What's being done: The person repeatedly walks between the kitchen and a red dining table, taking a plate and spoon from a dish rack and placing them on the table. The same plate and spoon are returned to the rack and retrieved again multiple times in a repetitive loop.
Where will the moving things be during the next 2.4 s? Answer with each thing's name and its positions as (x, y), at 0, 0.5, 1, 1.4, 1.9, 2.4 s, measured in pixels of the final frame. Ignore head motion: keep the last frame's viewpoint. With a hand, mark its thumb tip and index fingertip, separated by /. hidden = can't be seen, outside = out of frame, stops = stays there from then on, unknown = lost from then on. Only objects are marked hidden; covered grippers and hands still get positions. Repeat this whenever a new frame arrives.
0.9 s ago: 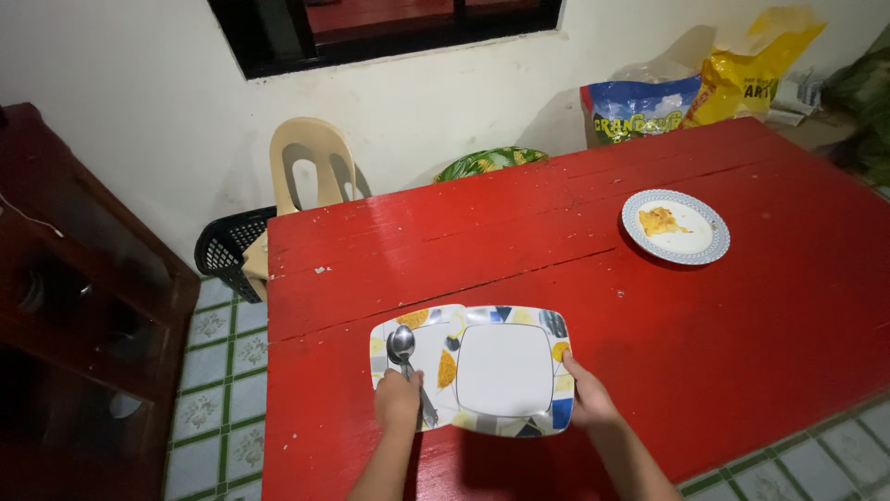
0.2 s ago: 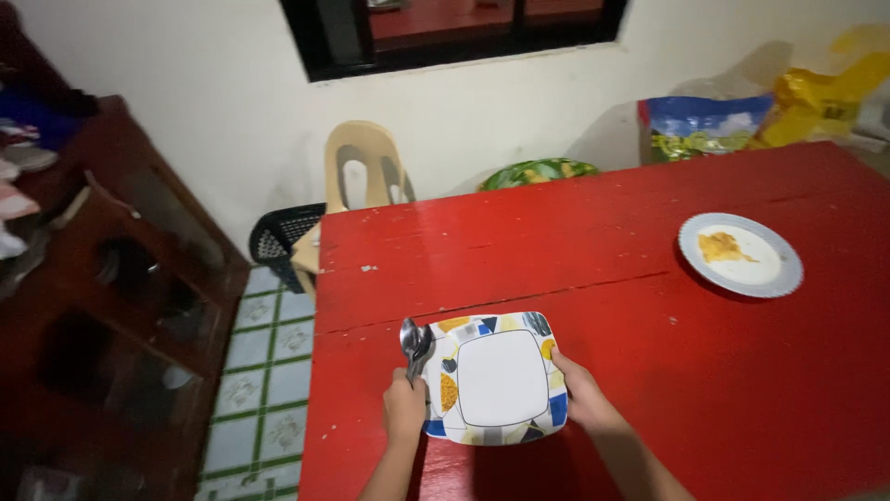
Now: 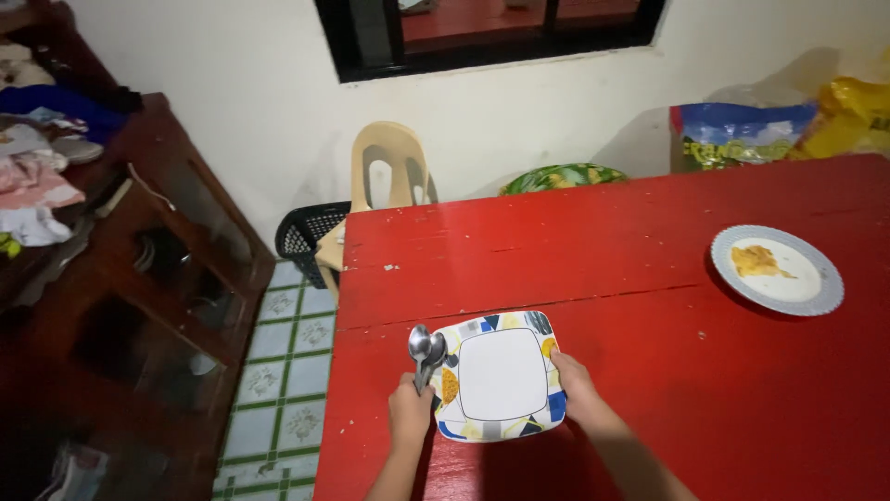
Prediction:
square patterned plate: (501, 376) (484, 388) (469, 390) (481, 379) (485, 357) (490, 291)
bunch of metal spoons: (424, 365) (434, 373) (437, 383) (453, 379) (463, 356) (463, 356)
left hand: (430, 385)/(420, 383) (439, 394)/(430, 388) (442, 394)/(442, 397) (445, 390)/(453, 386) (448, 387)/(450, 380) (422, 318)/(433, 317)
right hand: (552, 351)/(537, 353) (541, 393)/(535, 362) (527, 403)/(528, 375) (545, 401)/(541, 386) (554, 392)/(544, 379) (521, 327)/(510, 320)

